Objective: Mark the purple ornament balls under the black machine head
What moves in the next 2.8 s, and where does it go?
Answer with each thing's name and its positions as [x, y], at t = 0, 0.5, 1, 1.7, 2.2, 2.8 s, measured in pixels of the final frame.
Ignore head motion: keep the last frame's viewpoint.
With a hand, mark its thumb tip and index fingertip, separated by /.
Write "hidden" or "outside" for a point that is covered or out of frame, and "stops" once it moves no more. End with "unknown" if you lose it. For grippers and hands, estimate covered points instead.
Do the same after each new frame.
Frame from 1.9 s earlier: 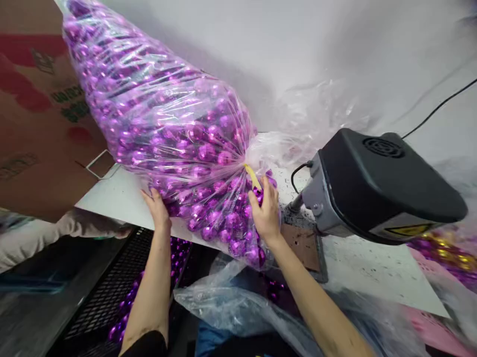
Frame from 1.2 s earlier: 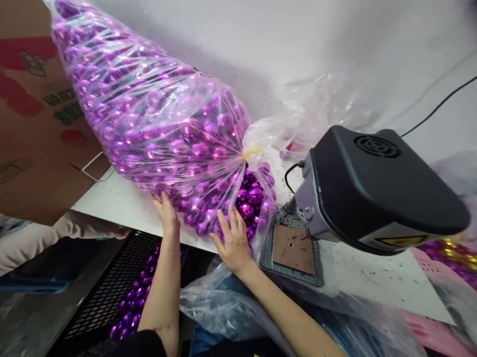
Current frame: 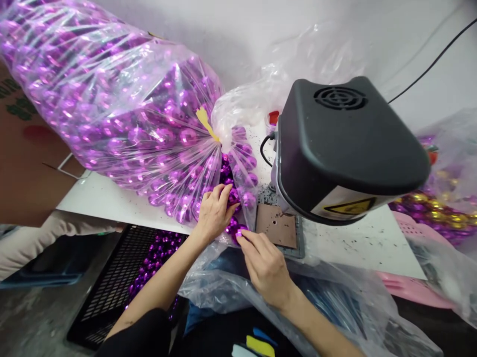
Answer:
purple ornament ball: hidden [254, 229] [270, 245] [266, 219] [274, 216] [279, 221]
left hand: [236, 201]/[232, 183] [245, 224]/[256, 215] [275, 248]/[272, 228] [269, 219]/[263, 208] [278, 223]/[271, 207] [285, 228]/[280, 212]
right hand: [250, 253]/[238, 238] [361, 247]/[361, 228] [387, 226]/[382, 213] [393, 224]/[382, 211] [374, 226]/[364, 214] [464, 162]/[457, 130]

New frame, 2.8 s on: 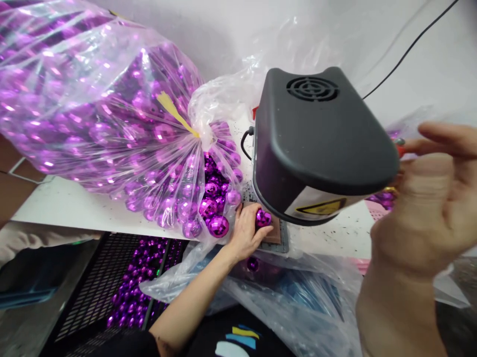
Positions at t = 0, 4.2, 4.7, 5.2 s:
purple ornament ball: [263, 218] [247, 273] stops
purple ornament ball: hidden [249, 226] [253, 213] [266, 218]
left hand: [269, 225]/[264, 209] [254, 230]/[250, 216] [260, 218]/[256, 206] [273, 226]/[267, 209]

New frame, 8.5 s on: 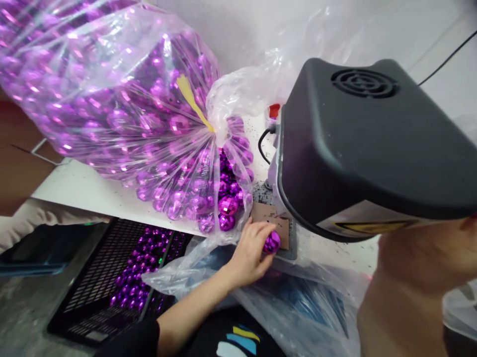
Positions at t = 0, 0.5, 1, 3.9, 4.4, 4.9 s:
purple ornament ball: [271, 241] [257, 274] [257, 274] [257, 274] hidden hidden
purple ornament ball: hidden [234, 207] [260, 233] [272, 221] [271, 249] hidden
red machine lever handle: hidden hidden hidden [331, 247] [359, 236] [407, 216]
left hand: [275, 252]/[277, 226] [240, 210]/[229, 191] [263, 232]/[265, 221] [278, 230]/[277, 211] [274, 260]/[274, 229] [246, 203]/[245, 187]

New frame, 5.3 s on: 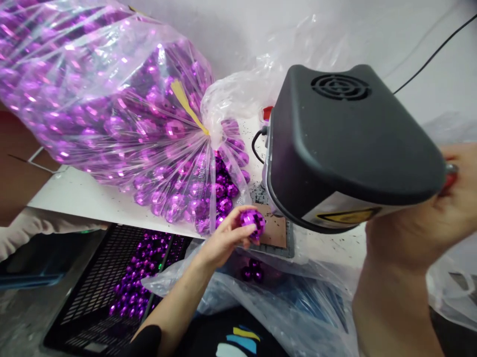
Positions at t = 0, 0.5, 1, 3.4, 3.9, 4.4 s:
purple ornament ball: [252, 224] [255, 216] [266, 219] [268, 220] [269, 241] hidden
red machine lever handle: [449, 178] [437, 154] [439, 155] hidden hidden hidden
left hand: [252, 220]/[252, 206] [259, 216]/[258, 208] [272, 228]/[267, 210] [277, 231]/[272, 209] [271, 252]/[275, 229] [223, 227]/[233, 213]
right hand: [429, 152]/[388, 163] [402, 134]/[382, 154] [404, 136]/[381, 153] unknown

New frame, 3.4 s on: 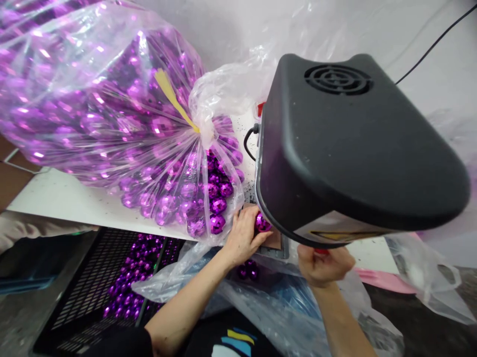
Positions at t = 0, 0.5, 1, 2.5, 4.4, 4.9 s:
purple ornament ball: [263, 221] [264, 243] hidden hidden hidden hidden
purple ornament ball: [217, 224] [217, 224] [219, 223] [262, 219] [264, 222] [263, 233]
left hand: [271, 233]/[267, 209] [266, 254]/[270, 231] [216, 229]/[227, 214] [271, 229]/[264, 210] [269, 230]/[266, 211] [263, 241]/[265, 217]

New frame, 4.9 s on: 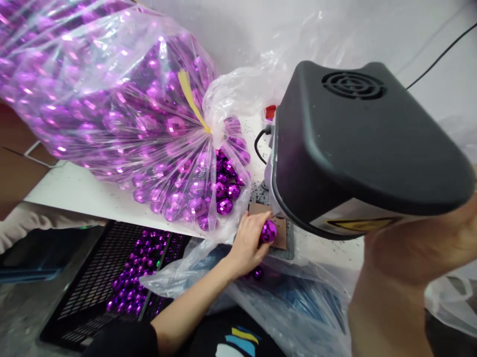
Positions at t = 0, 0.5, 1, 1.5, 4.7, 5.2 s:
purple ornament ball: [224, 206] [225, 204] [246, 231] [256, 226] [269, 221] [266, 251]
red machine lever handle: hidden hidden [455, 155] [453, 154] [417, 258] hidden
left hand: [268, 240]/[271, 217] [227, 214]/[233, 200] [242, 226]/[249, 215] [258, 224]/[258, 215] [277, 232]/[271, 210] [269, 269]/[277, 241]
right hand: [457, 177]/[396, 174] [459, 184]/[395, 173] [432, 138]/[392, 160] [420, 136]/[388, 158] [380, 255]/[373, 226] [412, 150]/[391, 147]

